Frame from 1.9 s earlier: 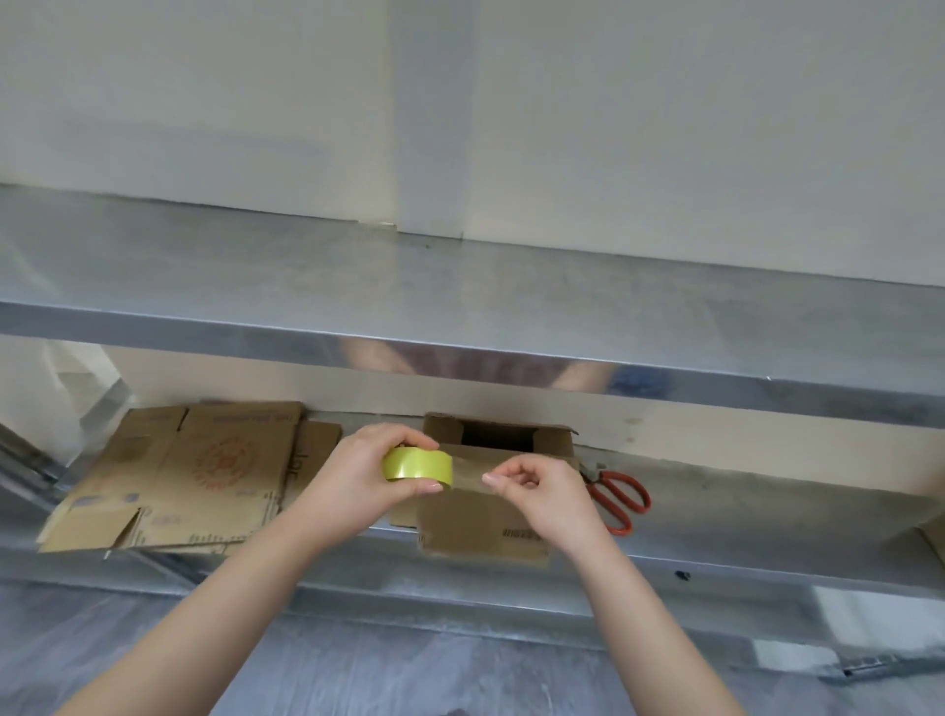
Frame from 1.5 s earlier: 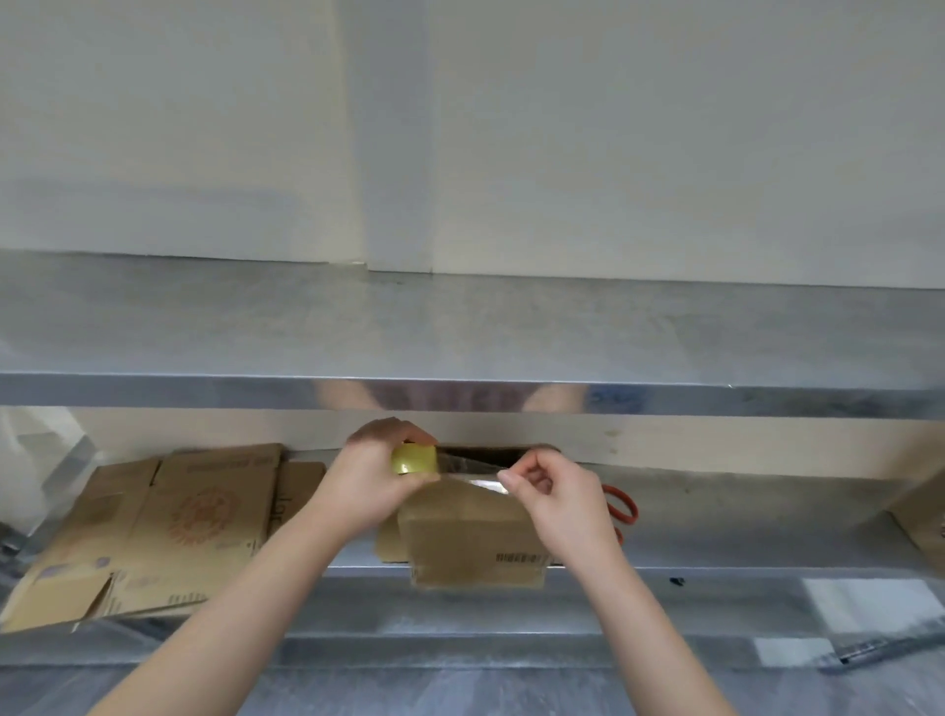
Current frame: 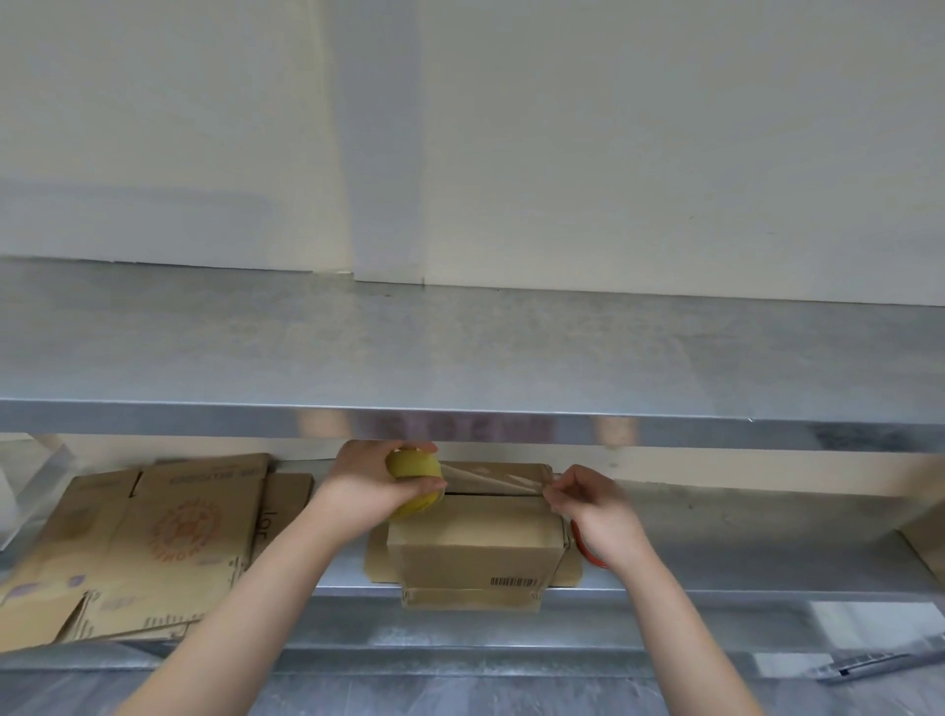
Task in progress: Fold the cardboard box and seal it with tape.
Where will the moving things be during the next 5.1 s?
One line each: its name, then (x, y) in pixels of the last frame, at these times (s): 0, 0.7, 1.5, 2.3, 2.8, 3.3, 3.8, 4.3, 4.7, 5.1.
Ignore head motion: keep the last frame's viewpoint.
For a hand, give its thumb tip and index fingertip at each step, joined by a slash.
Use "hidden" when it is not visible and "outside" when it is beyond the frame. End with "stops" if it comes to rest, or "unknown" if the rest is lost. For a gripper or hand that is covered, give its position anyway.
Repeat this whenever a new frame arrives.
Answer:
yellow tape roll: (415, 481) (444, 474) (443, 471) (405, 474) (374, 478) (350, 516) (359, 516) (343, 513) (342, 512) (349, 518)
red-handled scissors: (585, 549) (585, 549) (585, 549) (585, 549) (585, 549) (585, 549) (585, 549) (585, 549) (585, 549) (595, 515)
left hand: (443, 478)/(436, 450) (472, 479)/(461, 455) (473, 480)/(461, 456) (431, 487)/(426, 458) (402, 490)/(401, 458) (385, 515)/(370, 489) (387, 519)/(377, 496) (364, 523)/(363, 501) (366, 517)/(358, 495) (375, 519)/(364, 498)
right hand: (546, 492)/(555, 501) (553, 493)/(557, 502) (564, 521)/(560, 496) (530, 531)/(555, 484) (526, 531)/(551, 488) (526, 529)/(550, 489) (525, 528)/(549, 487) (522, 529)/(547, 487) (571, 530)/(577, 494) (589, 534)/(602, 506)

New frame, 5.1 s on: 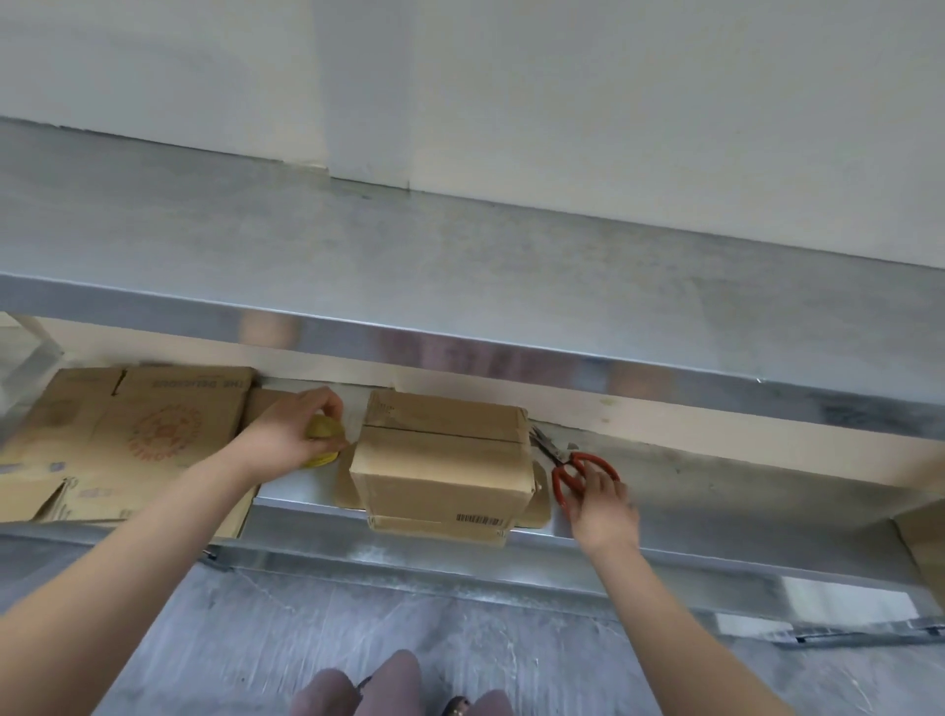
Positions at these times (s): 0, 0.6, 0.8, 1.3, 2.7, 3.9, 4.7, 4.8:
yellow tape roll: (320, 440) (304, 439) stops
red-handled scissors: (570, 466) (583, 493) (582, 507) (347, 539) (352, 506) (586, 536) (562, 501) (560, 501)
left hand: (347, 444)/(338, 422) (332, 441)/(328, 412) (331, 433)/(331, 403) (325, 440)/(326, 414) (327, 439)/(322, 412) stops
right hand: (568, 484)/(586, 459) (592, 516)/(602, 497) (578, 542)/(603, 515) (297, 543)/(330, 549) (313, 503)/(311, 519) (570, 553)/(577, 533) (559, 506)/(577, 478) (543, 500)/(559, 466)

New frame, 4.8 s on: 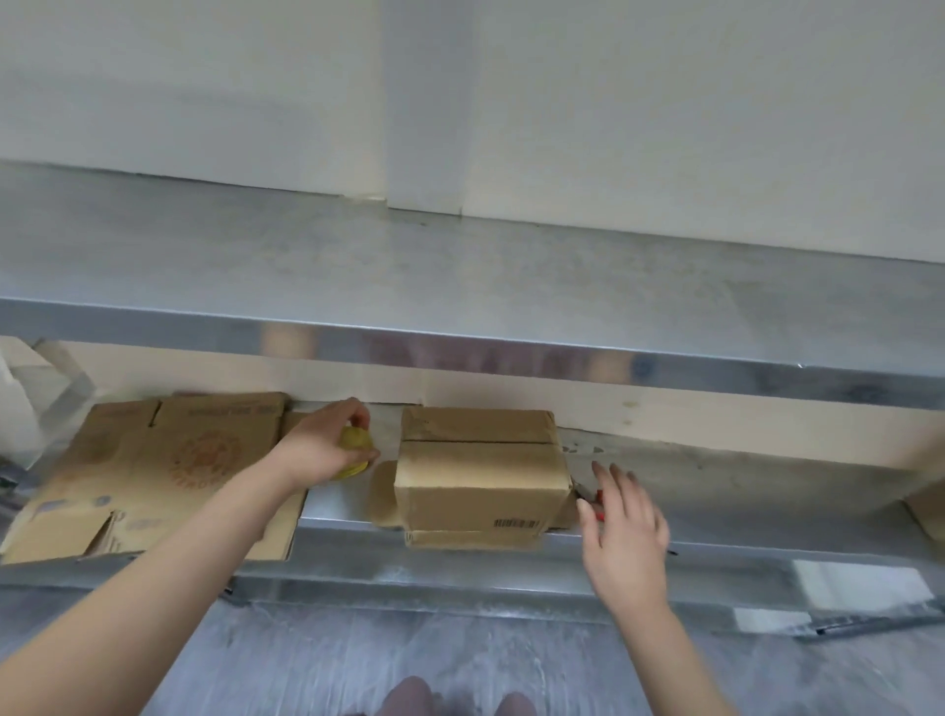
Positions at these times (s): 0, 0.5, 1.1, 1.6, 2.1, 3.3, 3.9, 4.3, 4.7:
yellow tape roll: (353, 450) (348, 452) (314, 432) (300, 457) (282, 473) stops
red-handled scissors: (594, 502) (615, 519) stops
left hand: (381, 452)/(367, 429) (368, 458)/(362, 434) (326, 450)/(319, 424) (289, 457)/(304, 442) (282, 492)/(294, 433) (296, 495)/(289, 474) (289, 494)/(296, 466) (371, 488)/(379, 443) (414, 470)/(404, 441)
right hand: (588, 498)/(598, 466) (481, 482)/(508, 447) (476, 480)/(506, 445) (325, 486)/(349, 462) (291, 474)/(295, 486) (328, 487)/(330, 494) (321, 504)/(336, 483) (386, 495)/(405, 452) (523, 474)/(535, 446)

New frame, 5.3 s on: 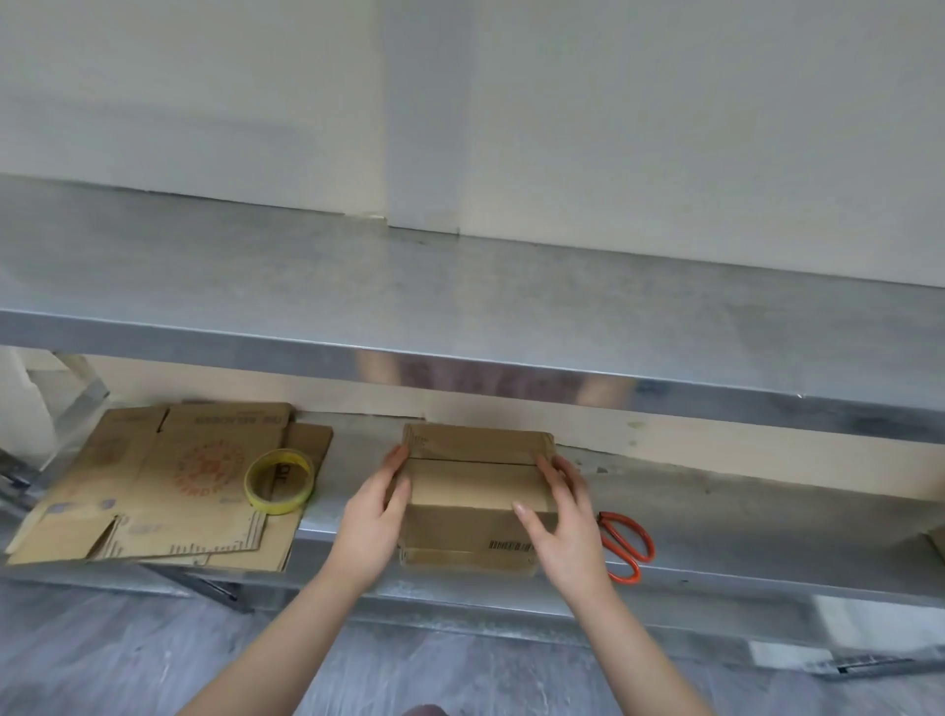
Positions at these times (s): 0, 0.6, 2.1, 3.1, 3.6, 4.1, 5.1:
small brown cardboard box: (475, 493) (476, 493) (443, 501) (438, 499) (441, 491) (456, 458) (442, 485)
left hand: (405, 475)/(404, 443) (431, 497)/(434, 445) (406, 570)/(408, 496) (408, 571)/(409, 479) (407, 558)/(407, 475) (426, 476)/(428, 414) (410, 525)/(407, 445)
right hand: (517, 502)/(536, 457) (521, 528)/(541, 497) (420, 587)/(468, 487) (429, 570)/(475, 483) (417, 562)/(468, 483) (450, 483)/(495, 426) (433, 538)/(476, 469)

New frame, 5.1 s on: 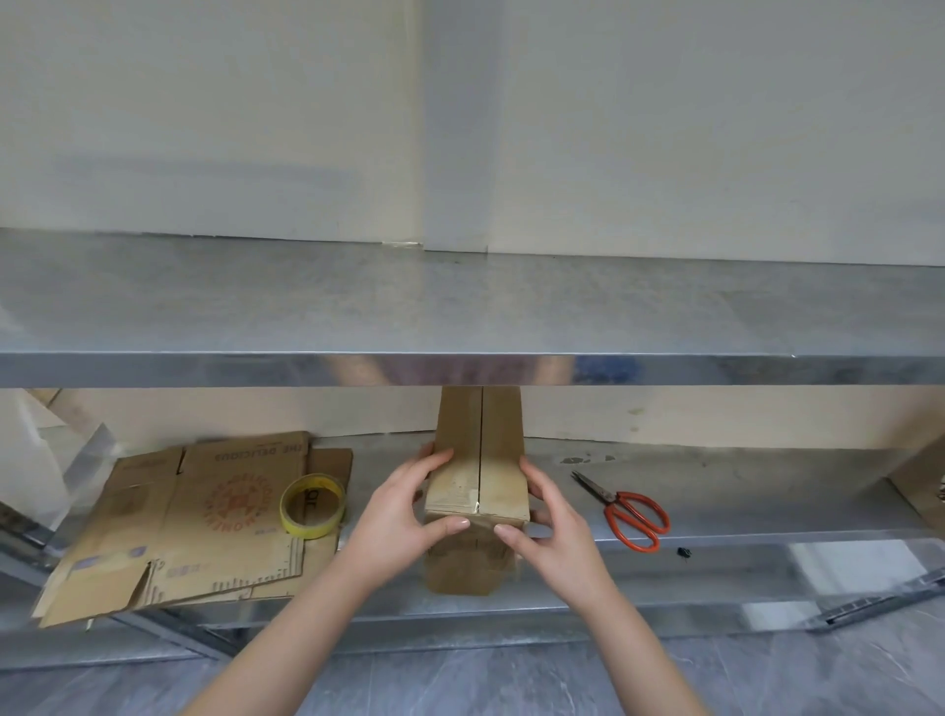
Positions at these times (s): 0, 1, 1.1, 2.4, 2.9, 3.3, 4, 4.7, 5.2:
yellow tape roll: (313, 505) (313, 505) (313, 505) (313, 505) (313, 505) (302, 504) (287, 483) (319, 569) (372, 575)
left hand: (467, 519)/(451, 448) (450, 550)/(437, 476) (456, 552)/(442, 480) (464, 569)/(450, 483) (329, 554)/(332, 488) (295, 536)/(311, 498) (277, 519)/(283, 510) (323, 609)/(320, 591) (375, 600)/(380, 557)
right hand: (492, 527)/(517, 461) (478, 563)/(505, 491) (487, 566)/(512, 496) (481, 558)/(498, 490) (327, 551)/(331, 497) (344, 534)/(365, 501) (330, 522)/(340, 521) (400, 593)/(403, 591) (473, 578)/(488, 572)

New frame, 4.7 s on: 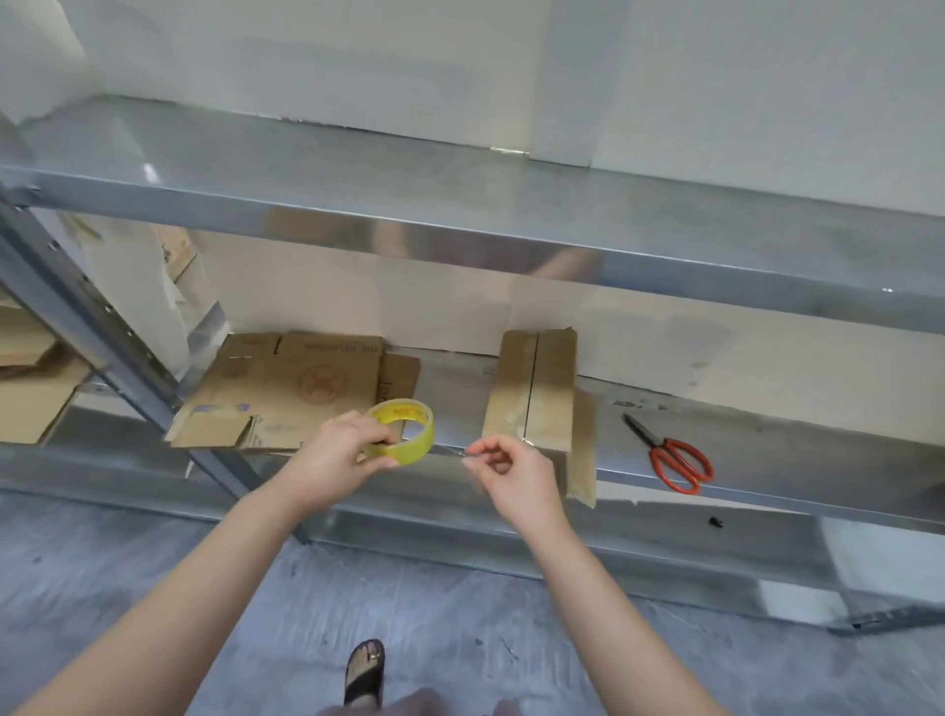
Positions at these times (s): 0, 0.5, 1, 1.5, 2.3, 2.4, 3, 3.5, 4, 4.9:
yellow tape roll: (400, 431) (449, 434) (453, 437) (444, 443) (444, 435) (424, 435) (429, 462) (440, 441) (457, 434) (486, 442)
small brown cardboard box: (534, 409) (534, 409) (534, 409) (534, 409) (534, 409) (534, 409) (534, 409) (534, 409) (534, 409) (565, 418)
left hand: (400, 463)/(397, 450) (449, 454)/(456, 423) (461, 442)/(475, 429) (470, 438)/(459, 414) (457, 448)/(451, 426) (442, 447)/(441, 425) (465, 466)/(452, 454) (465, 463)/(460, 440) (479, 452)/(494, 392) (508, 462)/(527, 404)
right hand: (465, 463)/(469, 459) (533, 456)/(547, 452) (555, 456)/(560, 457) (563, 444)/(566, 452) (549, 459)/(556, 468) (547, 459)/(555, 467) (575, 451)/(580, 459) (588, 440)/(592, 449) (583, 442)/(586, 448) (586, 446)/(606, 412)

